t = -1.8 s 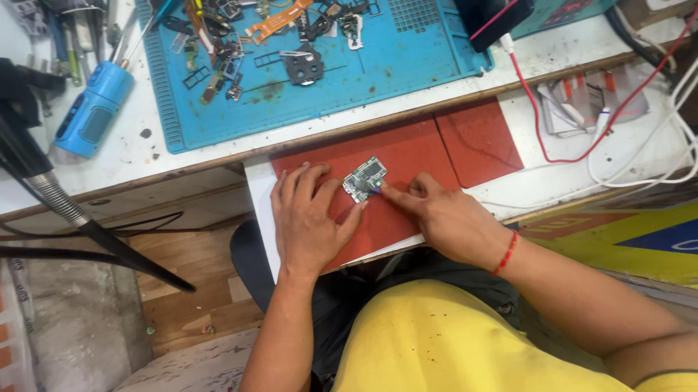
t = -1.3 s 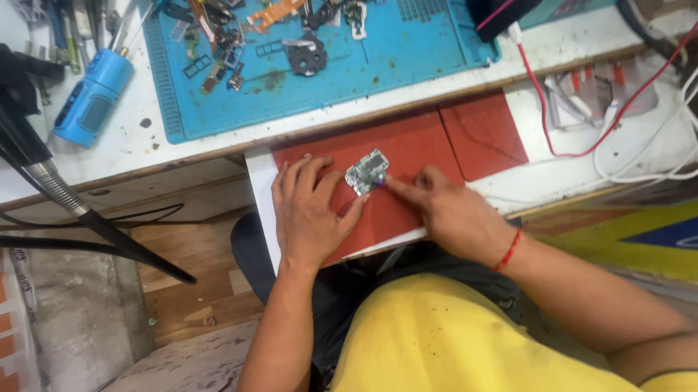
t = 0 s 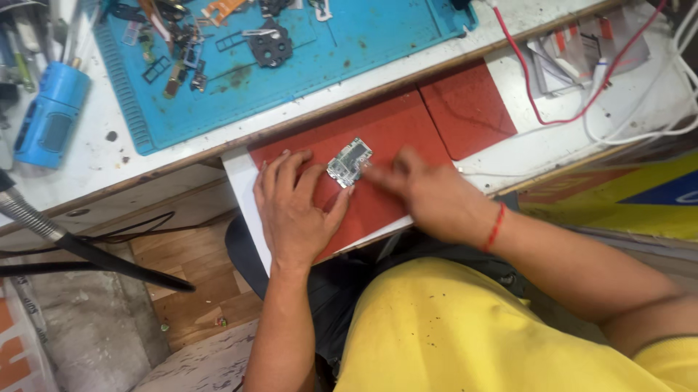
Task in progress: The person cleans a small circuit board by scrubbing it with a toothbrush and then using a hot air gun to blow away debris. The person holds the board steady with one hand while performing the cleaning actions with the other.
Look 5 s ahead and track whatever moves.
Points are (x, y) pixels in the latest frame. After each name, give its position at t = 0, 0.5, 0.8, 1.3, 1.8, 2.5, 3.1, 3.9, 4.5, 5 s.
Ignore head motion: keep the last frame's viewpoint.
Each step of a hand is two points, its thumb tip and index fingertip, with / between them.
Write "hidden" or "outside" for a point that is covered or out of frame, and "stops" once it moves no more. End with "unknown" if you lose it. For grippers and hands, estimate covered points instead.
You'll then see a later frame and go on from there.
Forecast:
purple and green toothbrush: (361, 170) (355, 178) (359, 180) (347, 175) (364, 154) (370, 161) (365, 168) (362, 173) (365, 157) (373, 155)
right hand: (413, 195)/(363, 163) (411, 204)/(364, 175) (416, 209)/(367, 178) (402, 201)/(354, 173) (405, 180)/(373, 147) (413, 194)/(380, 162) (406, 189)/(369, 163) (409, 195)/(370, 167) (408, 185)/(373, 156) (414, 186)/(379, 151)

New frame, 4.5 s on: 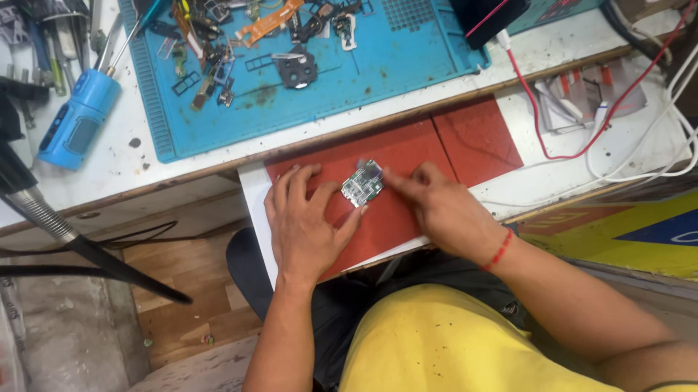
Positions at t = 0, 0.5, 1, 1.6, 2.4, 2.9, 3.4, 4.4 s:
purple and green toothbrush: (376, 171) (384, 170) (382, 174) (380, 168) (379, 215) (380, 222) stops
right hand: (416, 201)/(385, 171) (422, 201)/(391, 167) (423, 207)/(392, 169) (421, 196)/(388, 163) (396, 234)/(375, 208) (385, 246)/(370, 213) stops

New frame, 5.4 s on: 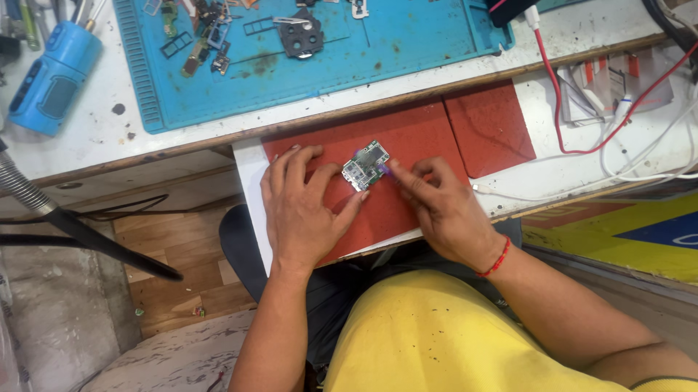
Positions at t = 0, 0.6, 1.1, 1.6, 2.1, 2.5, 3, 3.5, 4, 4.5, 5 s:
purple and green toothbrush: (385, 170) (381, 176) (354, 162) (371, 178) (375, 171) (365, 157) (383, 163) (370, 174) (375, 154) (370, 159) (372, 183)
left hand: (364, 196)/(337, 171) (363, 196)/(334, 167) (359, 195)/(336, 166) (363, 199)/(336, 169) (362, 192)/(334, 175) (361, 198)/(335, 177) (361, 194)/(336, 172) (359, 196)/(334, 172) (359, 196)/(332, 170) (358, 195)/(332, 170) (361, 195)/(324, 158)
right hand: (417, 197)/(388, 162) (424, 209)/(384, 175) (391, 194)/(360, 165) (406, 208)/(375, 181) (411, 206)/(380, 173) (408, 188)/(374, 157) (421, 196)/(385, 162) (419, 196)/(375, 171) (414, 180)/(381, 150) (415, 188)/(378, 160) (421, 211)/(379, 180)

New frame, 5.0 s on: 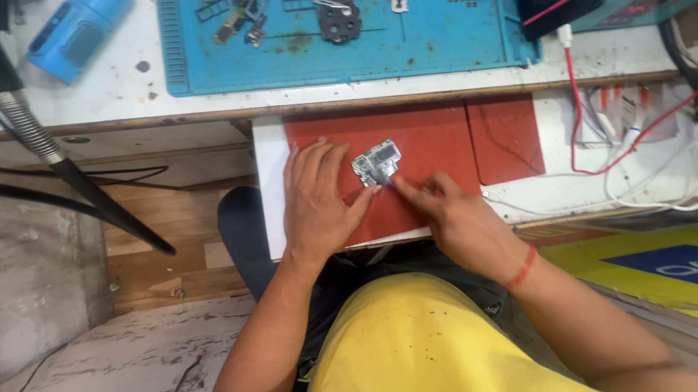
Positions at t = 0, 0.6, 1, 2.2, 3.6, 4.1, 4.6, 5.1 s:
purple and green toothbrush: (388, 180) (370, 177) (374, 170) (372, 180) (476, 143) (481, 148) (487, 163) (487, 163)
black hot air gun with hose: (7, 76) (7, 76) (7, 76) (7, 76) outside (165, 138) (330, 239) (299, 228)
left hand: (376, 190)/(346, 147) (368, 190)/(347, 161) (370, 188)/(347, 161) (369, 192)/(346, 156) (15, 73)/(11, 78) outside (316, 265)/(275, 239) (318, 195)/(328, 196)
right hand: (432, 213)/(396, 177) (420, 201)/(385, 168) (417, 207)/(382, 170) (421, 210)/(380, 180) (474, 181)/(484, 144) (436, 175)/(448, 137) (380, 231)/(376, 207) (377, 235)/(381, 181)

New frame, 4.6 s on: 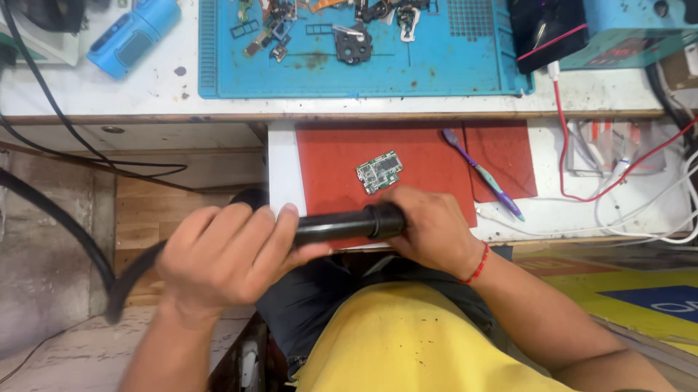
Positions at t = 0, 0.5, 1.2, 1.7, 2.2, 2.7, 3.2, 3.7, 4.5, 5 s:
black hot air gun with hose: (333, 226) (302, 219) (294, 194) (303, 198) (299, 202) (293, 202) (300, 214) (293, 207) (307, 211) (293, 211)
left hand: (318, 250)/(283, 222) (323, 190)/(332, 194) (316, 171)/(314, 165) (334, 180)/(330, 171) (333, 186)/(330, 178) (318, 177)/(316, 170) (337, 192)/(328, 181) (328, 184)/(319, 176) (342, 192)/(333, 179) (327, 185)/(316, 175)
right hand: (378, 229)/(376, 206) (375, 233)/(382, 181) (407, 179)/(396, 147) (401, 181)/(389, 146) (402, 175)/(390, 145) (405, 170)/(387, 148) (398, 171)/(377, 149) stops

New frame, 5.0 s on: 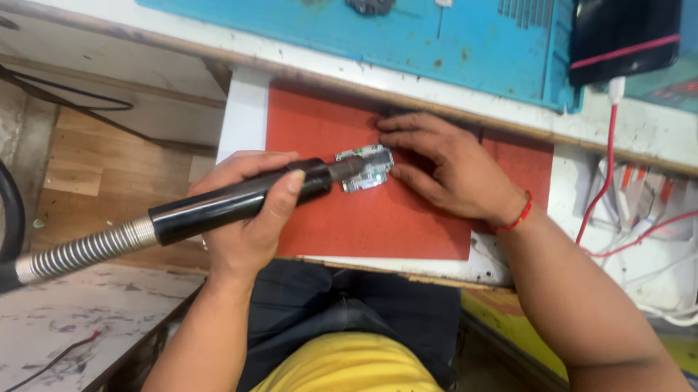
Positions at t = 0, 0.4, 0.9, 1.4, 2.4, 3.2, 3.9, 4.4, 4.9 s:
black hot air gun with hose: (245, 200) (249, 199) (242, 194) (233, 196) (231, 196) (247, 208) (254, 204) (249, 192) (248, 192)
left hand: (300, 176)/(288, 158) (306, 180)/(295, 167) (295, 168)/(282, 150) (287, 168)/(277, 154) (280, 172)/(272, 157) (300, 186)/(288, 168) (313, 193)/(303, 174) (302, 173)/(295, 157) (299, 174)/(298, 157)

